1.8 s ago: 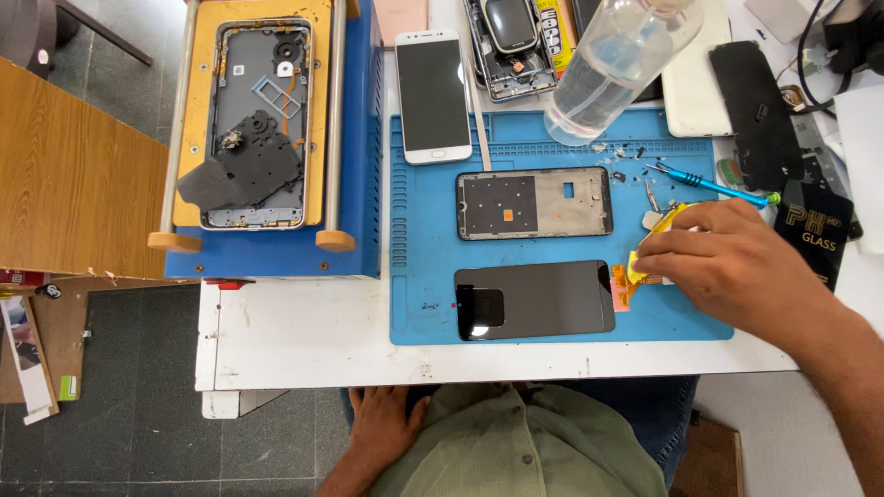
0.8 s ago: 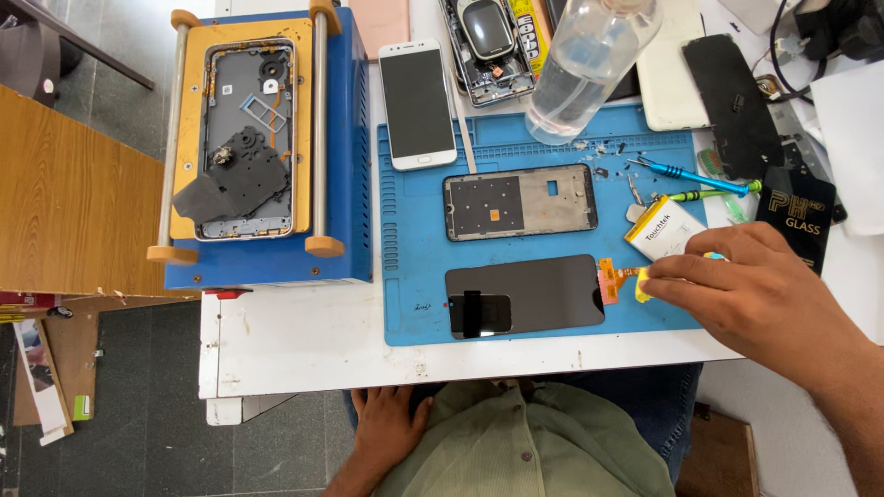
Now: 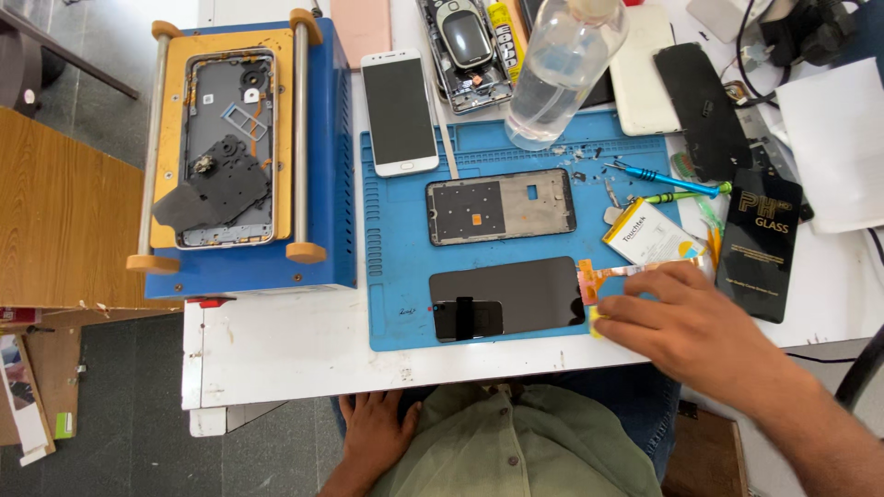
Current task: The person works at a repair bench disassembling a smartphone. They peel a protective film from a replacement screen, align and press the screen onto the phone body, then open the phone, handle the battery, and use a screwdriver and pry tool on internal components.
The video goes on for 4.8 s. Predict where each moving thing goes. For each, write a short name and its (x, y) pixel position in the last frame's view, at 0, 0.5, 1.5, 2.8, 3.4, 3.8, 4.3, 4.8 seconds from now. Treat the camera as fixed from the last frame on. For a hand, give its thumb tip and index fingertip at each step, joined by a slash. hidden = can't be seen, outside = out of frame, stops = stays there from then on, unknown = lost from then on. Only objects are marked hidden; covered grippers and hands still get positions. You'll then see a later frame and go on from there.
small yellow cloth: (595, 322) (787, 98) (743, 100) stops
clear tempered glass screen protector: (758, 244) (758, 244) (745, 336) (571, 419) (555, 410) (558, 410) (561, 411) (577, 422)
black backing film printed GLASS: (758, 244) (758, 244) (745, 336) (571, 419) (555, 410) (558, 410) (561, 411) (568, 426)
left hand: (418, 406)/(402, 373) (479, 469)/(492, 456) (617, 423)/(624, 398) (508, 432)/(510, 433) (491, 423)/(493, 424) (490, 419)/(495, 418) (501, 416)/(505, 424) (519, 428)/(520, 433)
right hand: (634, 342)/(598, 321) (808, 104)/(809, 91) (714, 395)/(799, 309) (593, 448)/(598, 385) (573, 434)/(578, 375) (581, 429)/(583, 374) (586, 436)/(587, 370) (607, 435)/(587, 395)

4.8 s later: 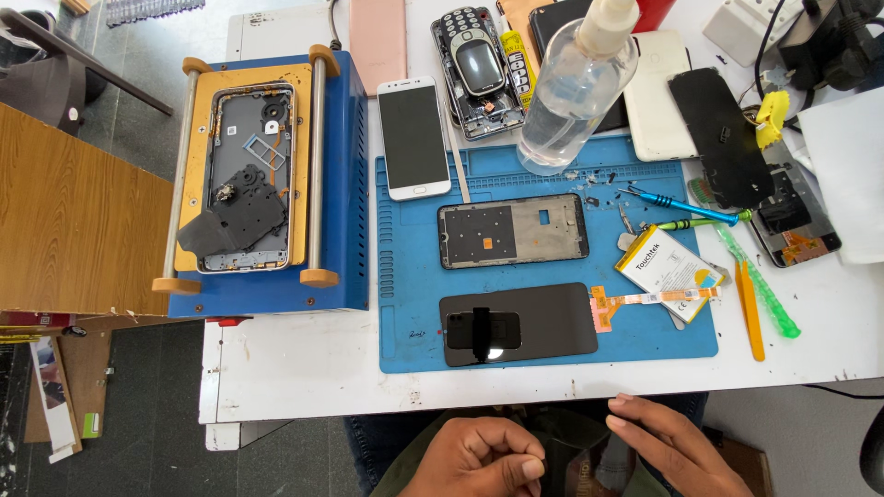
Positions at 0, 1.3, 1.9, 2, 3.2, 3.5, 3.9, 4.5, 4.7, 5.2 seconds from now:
clear tempered glass screen protector: (597, 456) (643, 491) (629, 397) (579, 363) (518, 324) stops
black backing film printed GLASS: (587, 460) (620, 484) (550, 417) hidden hidden hidden hidden hidden hidden hidden
left hand: (535, 460)/(537, 465) (568, 464)/(567, 469) (525, 393)/(526, 397) (509, 382)/(508, 379) (452, 369)/(435, 311) (453, 371)/(440, 311) (459, 383)/(438, 302) stops
right hand: (630, 469)/(609, 426) (685, 478)/(669, 463) (665, 443)/(681, 340) (628, 417)/(639, 310) (546, 374)/(543, 267) (544, 374)/(540, 267) (546, 375)/(540, 270) (546, 373)/(537, 304) stops

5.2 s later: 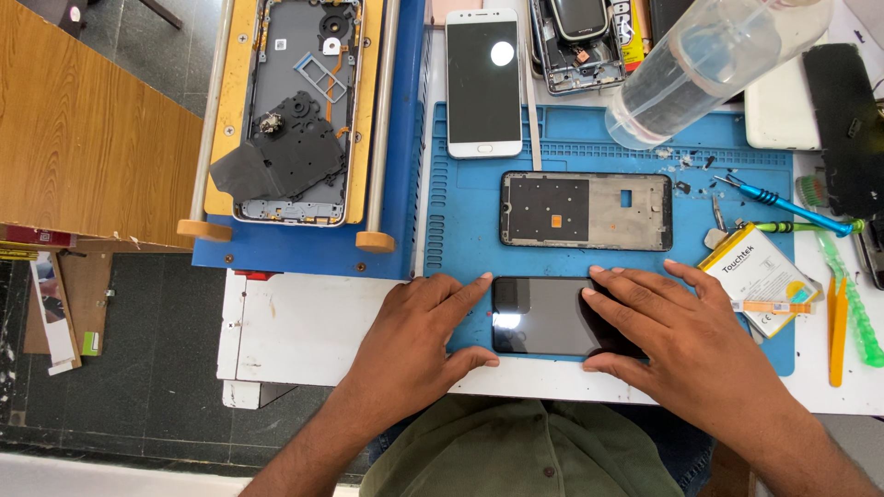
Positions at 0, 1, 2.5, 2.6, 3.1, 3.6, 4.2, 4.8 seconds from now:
left hand: (497, 367)/(484, 280) (494, 357)/(483, 281) (501, 373)/(485, 276) (501, 374)/(485, 277) (500, 374)/(484, 274) (502, 371)/(484, 276) (500, 369)/(484, 276) (489, 336)/(496, 275)

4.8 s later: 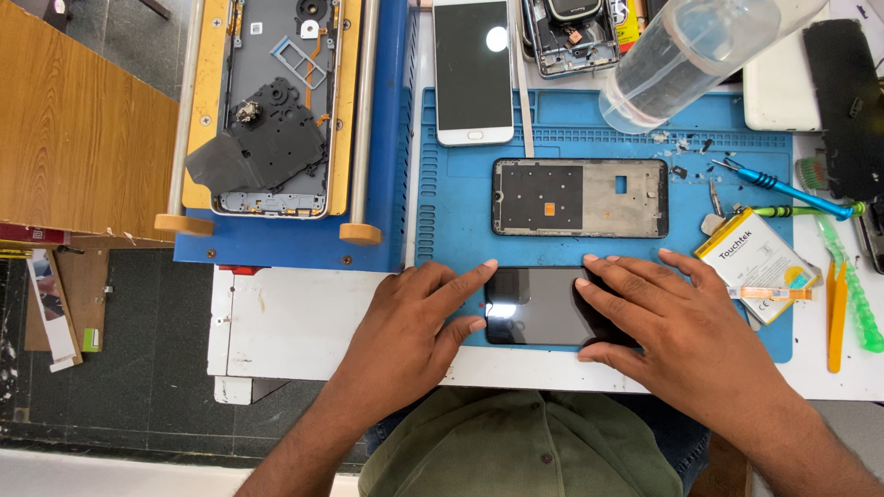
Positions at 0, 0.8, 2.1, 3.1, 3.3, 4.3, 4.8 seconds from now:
left hand: (483, 326)/(489, 263) (493, 351)/(486, 268) (488, 355)/(484, 267) stops
right hand: (585, 362)/(583, 286) (584, 361)/(584, 285) (642, 361)/(636, 263) (641, 359)/(643, 258) (647, 361)/(646, 263) stops

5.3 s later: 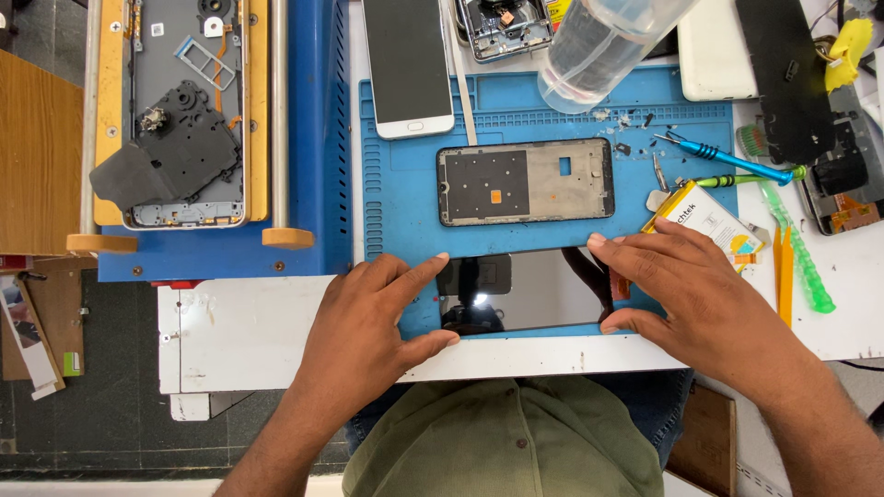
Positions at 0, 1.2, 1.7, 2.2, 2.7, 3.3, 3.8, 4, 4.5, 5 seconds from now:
left hand: (453, 346)/(440, 256) (456, 256)/(434, 265) (474, 357)/(430, 269) (471, 342)/(440, 271) stops
right hand: (605, 331)/(594, 238) (607, 331)/(595, 235) (592, 348)/(602, 258) (504, 376)/(514, 265) (572, 358)/(576, 266) (541, 370)/(538, 282) (518, 386)/(509, 299) (586, 370)/(583, 289) (580, 382)/(572, 304) (561, 397)/(548, 314)

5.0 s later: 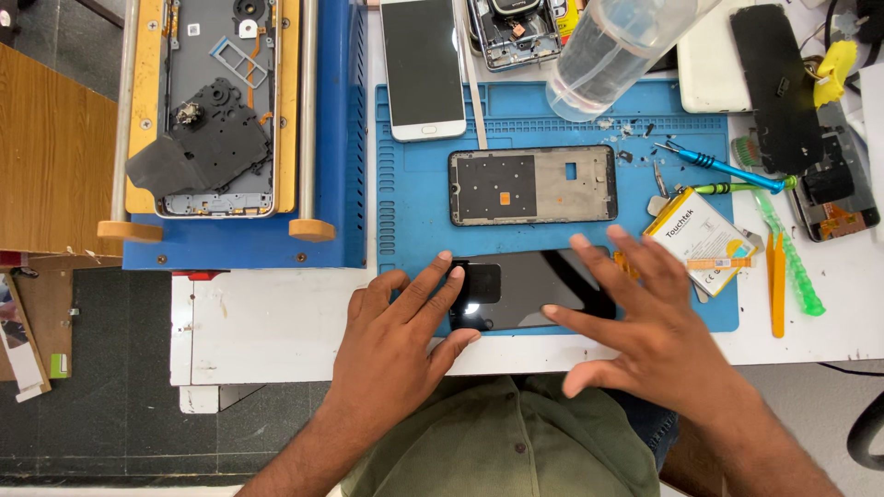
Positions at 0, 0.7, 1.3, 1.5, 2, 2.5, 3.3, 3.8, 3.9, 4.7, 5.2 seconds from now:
right hand: (563, 394)/(550, 315) (658, 390)/(652, 312) (606, 404)/(618, 331) (598, 405)/(614, 333) (559, 393)/(568, 315) (569, 380)/(583, 307) (510, 368)/(517, 282) (507, 353)/(521, 274) (507, 351)/(521, 272) (482, 358)/(496, 274) (477, 354)/(487, 268)

